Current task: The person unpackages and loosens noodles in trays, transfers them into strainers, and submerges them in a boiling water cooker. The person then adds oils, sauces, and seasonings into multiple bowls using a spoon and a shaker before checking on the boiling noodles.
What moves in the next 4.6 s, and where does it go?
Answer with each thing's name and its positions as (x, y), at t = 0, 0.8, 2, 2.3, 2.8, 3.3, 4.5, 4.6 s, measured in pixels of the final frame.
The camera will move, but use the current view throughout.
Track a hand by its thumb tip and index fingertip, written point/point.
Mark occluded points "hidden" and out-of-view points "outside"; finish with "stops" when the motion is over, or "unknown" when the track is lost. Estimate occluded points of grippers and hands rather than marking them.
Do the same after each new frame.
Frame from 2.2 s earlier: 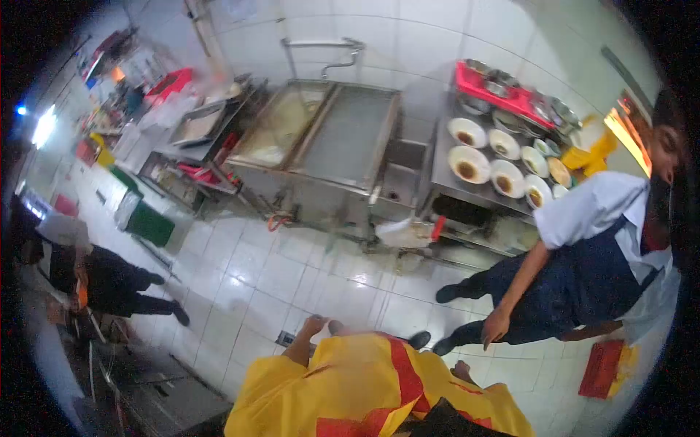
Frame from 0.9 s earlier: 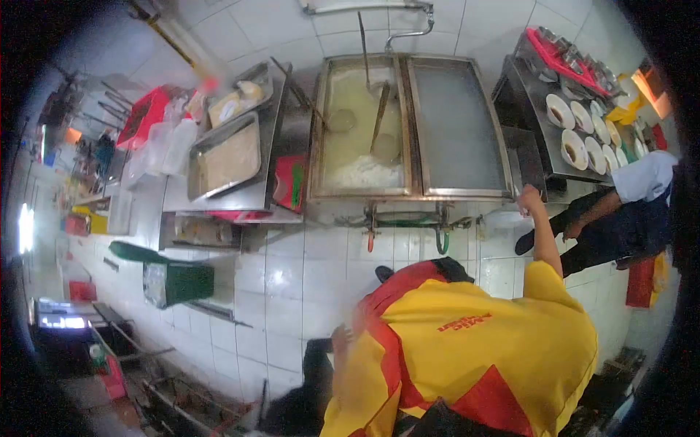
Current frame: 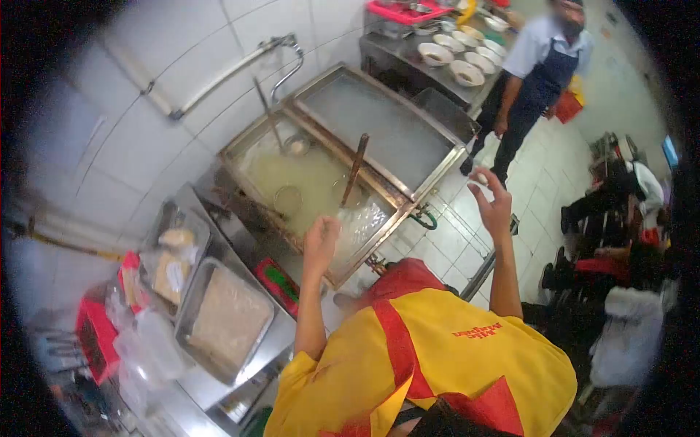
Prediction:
long-handled noodle strainer: (347, 213) (350, 199) (348, 205) (345, 208) (346, 206) stops
long thin metal tongs: (477, 178) (383, 206) (379, 217) (383, 213) (382, 222) (374, 228) (372, 223) (375, 231)
left hand: (340, 220)/(339, 222) (367, 204)/(362, 213) (366, 257)/(356, 263) (365, 258)/(359, 259) (375, 258)/(363, 259) (375, 254)/(365, 260) (387, 255)/(375, 257) (387, 257)/(374, 258)
right hand: (473, 183)/(479, 170) (382, 208)/(382, 204) (390, 223)/(389, 226) (391, 221)/(393, 226) (397, 237)/(392, 233) (397, 247)/(391, 241) (392, 246)/(389, 242) (391, 252)/(387, 246)

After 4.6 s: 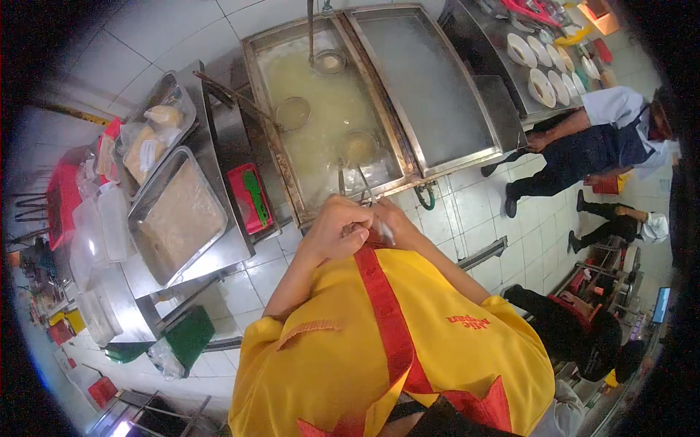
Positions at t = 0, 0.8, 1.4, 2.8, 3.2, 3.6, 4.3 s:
long-handled noodle strainer: (291, 114) (291, 114) (291, 114) (300, 133) stops
long thin metal tongs: (369, 189) (371, 180) (375, 182) (317, 160) (315, 152) (320, 151) (328, 169)
left hand: (365, 234)/(351, 227) (373, 239)/(357, 233) (373, 240)/(363, 230) (367, 221)/(350, 229) (355, 224)/(339, 230) (354, 225)/(338, 230) (346, 223)/(330, 230)
right hand: (375, 221)/(373, 213) (370, 214)/(372, 207) (388, 211)/(387, 196) (335, 185)/(331, 179) (339, 178)/(335, 176) (338, 171)/(336, 174) (333, 179)/(330, 172)

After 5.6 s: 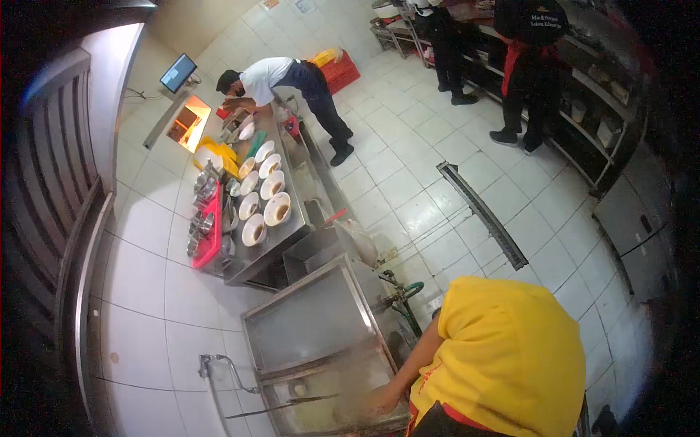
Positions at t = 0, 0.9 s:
left hand: (350, 425)/(357, 429) outside

